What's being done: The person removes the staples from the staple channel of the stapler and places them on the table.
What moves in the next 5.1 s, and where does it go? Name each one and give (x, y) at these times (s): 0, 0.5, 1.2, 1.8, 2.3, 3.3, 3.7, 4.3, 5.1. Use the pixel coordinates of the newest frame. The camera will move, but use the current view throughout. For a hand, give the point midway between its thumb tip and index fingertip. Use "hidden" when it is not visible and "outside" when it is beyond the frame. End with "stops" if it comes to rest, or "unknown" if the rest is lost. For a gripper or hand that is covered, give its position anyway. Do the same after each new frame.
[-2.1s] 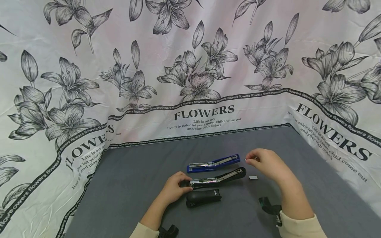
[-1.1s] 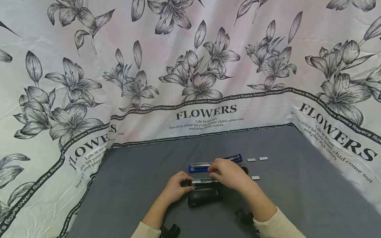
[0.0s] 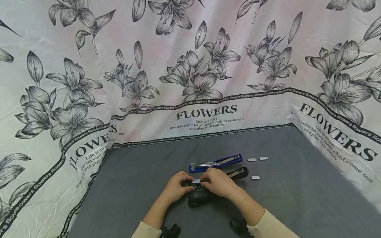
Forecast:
silver staple strip: (196, 181) (196, 181) (194, 181) (207, 176) (220, 173) (247, 162) (258, 162) (268, 170) (269, 176)
right hand: (204, 182) (201, 178) (200, 178) (213, 174) (226, 171) (253, 161) (264, 162) (273, 168) (274, 175)

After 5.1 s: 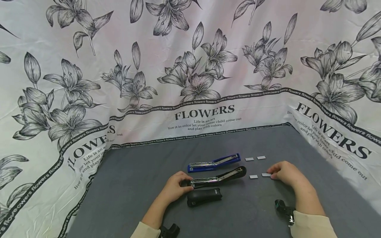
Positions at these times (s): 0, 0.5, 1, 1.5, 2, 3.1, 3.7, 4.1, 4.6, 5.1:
black stapler: (204, 196) (204, 196) (204, 196) (203, 197) (203, 197) (191, 199) (189, 200) (196, 199) (204, 198) (212, 197)
left hand: (196, 183) (188, 183) (192, 200) (196, 203) stops
right hand: (272, 174) (272, 173) (272, 173) (269, 168) (253, 163) (195, 198) (194, 197) (197, 191) (209, 186) (229, 182)

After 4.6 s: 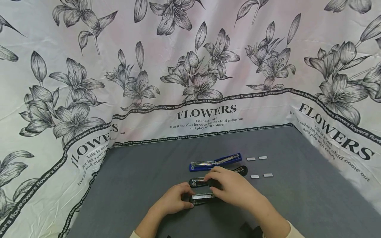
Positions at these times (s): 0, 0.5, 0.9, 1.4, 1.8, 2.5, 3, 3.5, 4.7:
black stapler: (205, 196) (213, 196) (218, 195) (219, 196) (218, 196) (210, 199) (209, 199) (207, 200) (219, 196)
silver staple strip: (207, 196) (207, 196) (207, 196) (207, 196) (207, 196) (207, 196) (206, 196) (204, 196) (224, 181)
right hand: (210, 184) (231, 181) (246, 184) (242, 182) (225, 182) (216, 198) (213, 196) (209, 195) (228, 182)

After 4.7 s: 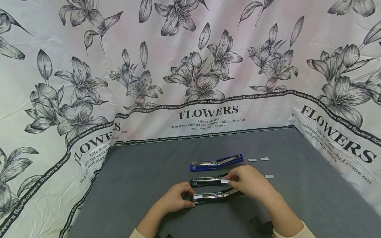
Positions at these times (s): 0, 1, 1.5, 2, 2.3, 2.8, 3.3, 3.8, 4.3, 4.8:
black stapler: (220, 196) (221, 196) (220, 196) (220, 196) (221, 196) (208, 199) (234, 192) (233, 192) (238, 191) (220, 196)
silver staple strip: (225, 181) (256, 183) (257, 192) stops
silver staple strip: (198, 196) (198, 196) (198, 196) (198, 196) (198, 196) (198, 196) (198, 197) (197, 196) (200, 194) (215, 185)
right hand: (230, 182) (262, 182) (264, 191) (262, 181) (248, 170) (208, 190) (204, 198) (200, 195) (205, 192) (220, 183)

